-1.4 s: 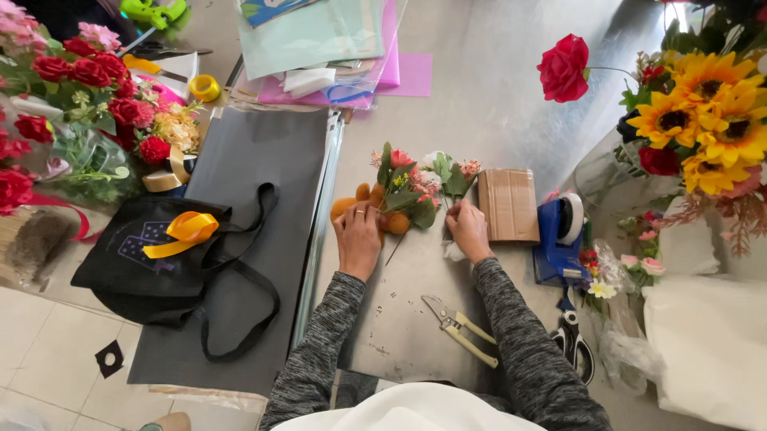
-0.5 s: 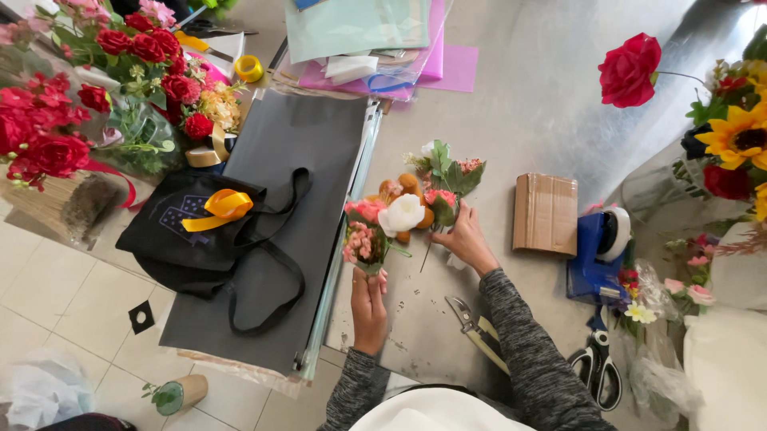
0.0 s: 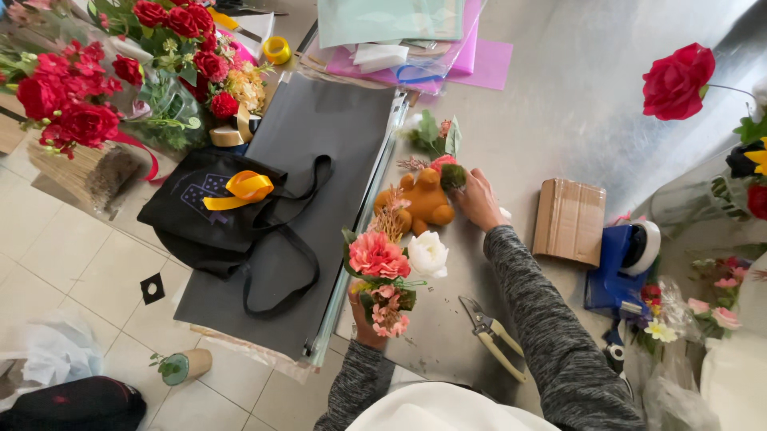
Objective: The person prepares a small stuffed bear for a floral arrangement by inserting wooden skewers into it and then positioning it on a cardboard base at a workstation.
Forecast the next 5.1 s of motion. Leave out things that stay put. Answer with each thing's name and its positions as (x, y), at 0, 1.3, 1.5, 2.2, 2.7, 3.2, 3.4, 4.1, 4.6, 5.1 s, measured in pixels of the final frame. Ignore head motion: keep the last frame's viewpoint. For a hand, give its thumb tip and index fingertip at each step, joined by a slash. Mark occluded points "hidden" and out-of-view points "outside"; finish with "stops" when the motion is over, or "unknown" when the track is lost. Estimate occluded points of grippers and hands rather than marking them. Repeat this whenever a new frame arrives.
orange teddy bear: (417, 201) (575, 292) (541, 288) (510, 325) (566, 326) (506, 339) (511, 341) (536, 344) (534, 336) (537, 330)
pink and white artificial flower bunch: (388, 273) (428, 182) stops
leafy pink artificial flower sprigs: (435, 147) (449, 137) stops
left hand: (349, 281)/(371, 278) (450, 245)/(428, 215) (509, 310)/(497, 267) (499, 333)/(495, 293) (558, 350)/(548, 296) (489, 298)/(500, 309) (491, 297)/(497, 310) (547, 326)/(554, 300) (537, 301)/(560, 298) (518, 356)/(525, 269)
right hand: (449, 193)/(458, 177) (577, 334)/(586, 335) (529, 332)/(553, 334) (563, 310)/(553, 289) (625, 322)/(626, 324) (545, 340)/(538, 332) (550, 331)/(553, 333) (582, 327)/(578, 314) (571, 324)/(572, 326) (599, 337)/(600, 340)

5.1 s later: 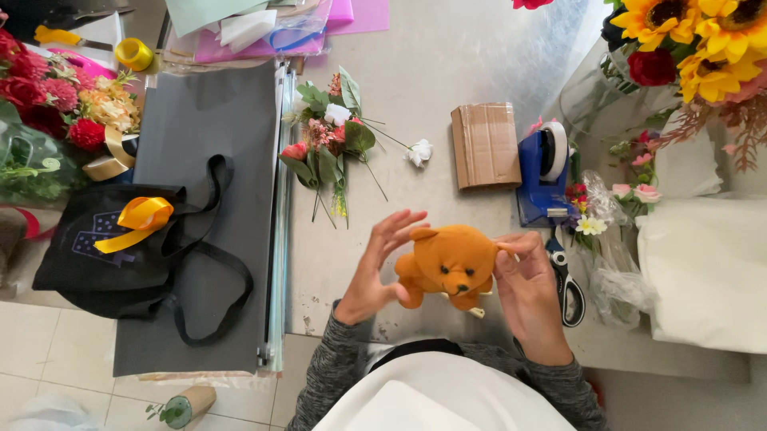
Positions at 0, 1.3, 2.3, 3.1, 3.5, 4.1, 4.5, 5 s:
orange teddy bear: (448, 266) (452, 272) (428, 250) (437, 242) (411, 230) (455, 240) (454, 244) (439, 237)
left hand: (407, 302)/(410, 210) (448, 281)/(433, 255) (427, 258)/(413, 232) (442, 274)/(424, 246) (424, 261)/(408, 240) (454, 283)/(427, 240) (440, 275)/(435, 255) (430, 259)/(420, 243)
right hand: (501, 253)/(503, 256) (497, 251)/(504, 254) (555, 240)/(554, 224) (463, 266)/(475, 248) (549, 239)/(527, 255) (461, 266)/(468, 236) (467, 259)/(463, 242) (442, 272)/(452, 249)

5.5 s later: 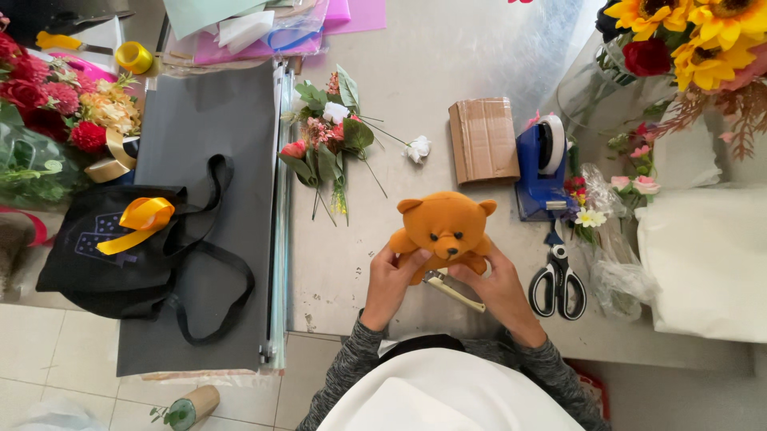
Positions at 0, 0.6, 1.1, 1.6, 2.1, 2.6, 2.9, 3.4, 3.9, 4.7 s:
orange teddy bear: (445, 235) (446, 257) (445, 263) (447, 259) (448, 230) (407, 237) (404, 235) (406, 235) stops
left hand: (428, 252)/(420, 238) (420, 235)/(424, 212) (417, 231)/(426, 222) (418, 231)/(424, 225) (473, 299)/(441, 253) (434, 260)/(414, 237) (431, 257)/(411, 236) (433, 257)/(414, 241) (434, 259)/(416, 243) (438, 256)/(420, 236)
right hand: (451, 265)/(460, 236) (464, 270)/(469, 220) (479, 240)/(481, 240) (489, 236)/(492, 235) (460, 262)/(471, 261) (645, 236)/(643, 235) (608, 272)/(625, 271) (627, 261)/(612, 267) (620, 263)/(626, 267) (633, 266)/(646, 241)

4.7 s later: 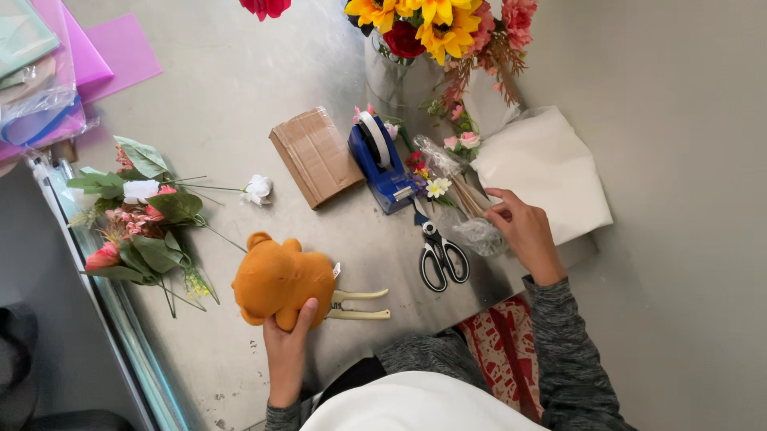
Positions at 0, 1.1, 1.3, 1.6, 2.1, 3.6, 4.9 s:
orange teddy bear: (284, 283) (290, 251) stops
left hand: (311, 299)/(290, 282) (476, 273)/(478, 241) (473, 274)/(477, 248) (471, 277)/(479, 248) (476, 268)/(476, 246) (470, 250)/(459, 238) (477, 256)/(468, 237)
right hand: (485, 217)/(485, 191) (491, 227)/(485, 210) (482, 223)/(485, 214) (474, 221)/(482, 215) (486, 234)/(496, 237) (480, 239)/(488, 226) (485, 229)/(485, 221)

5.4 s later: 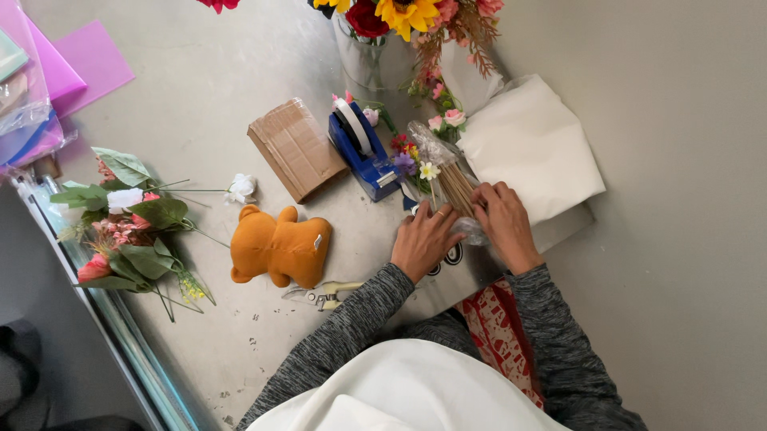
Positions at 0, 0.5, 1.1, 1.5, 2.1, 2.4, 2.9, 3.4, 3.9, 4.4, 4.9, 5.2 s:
right hand: (475, 207)/(474, 201) (466, 214)/(470, 207) (465, 212)/(473, 212) (469, 214)/(472, 212) (462, 217)/(466, 211) (460, 212)/(467, 210) (466, 217)/(470, 217) (462, 216)/(470, 217) (465, 209)/(468, 205) (462, 221)/(469, 218) (456, 211)/(469, 211) (448, 201)/(461, 202)

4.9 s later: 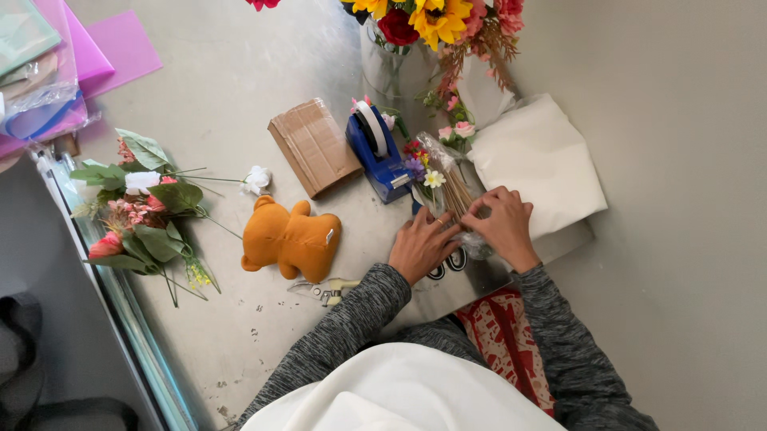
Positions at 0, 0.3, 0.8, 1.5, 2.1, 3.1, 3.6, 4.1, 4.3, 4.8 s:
wooden skewer: hidden (456, 191) (426, 247) (388, 228) hidden hidden hidden hidden hidden hidden
wooden skewer: hidden hidden hidden hidden hidden hidden hidden (458, 192) (457, 199) (495, 244)
right hand: (463, 219)/(476, 220) (457, 208)/(470, 210) (445, 279)/(440, 264) (393, 261)/(398, 236) (494, 230)/(493, 210) (465, 221)/(468, 219) (465, 223)/(470, 221) (459, 215)/(467, 214) (459, 208)/(461, 199) (509, 269)/(502, 242)

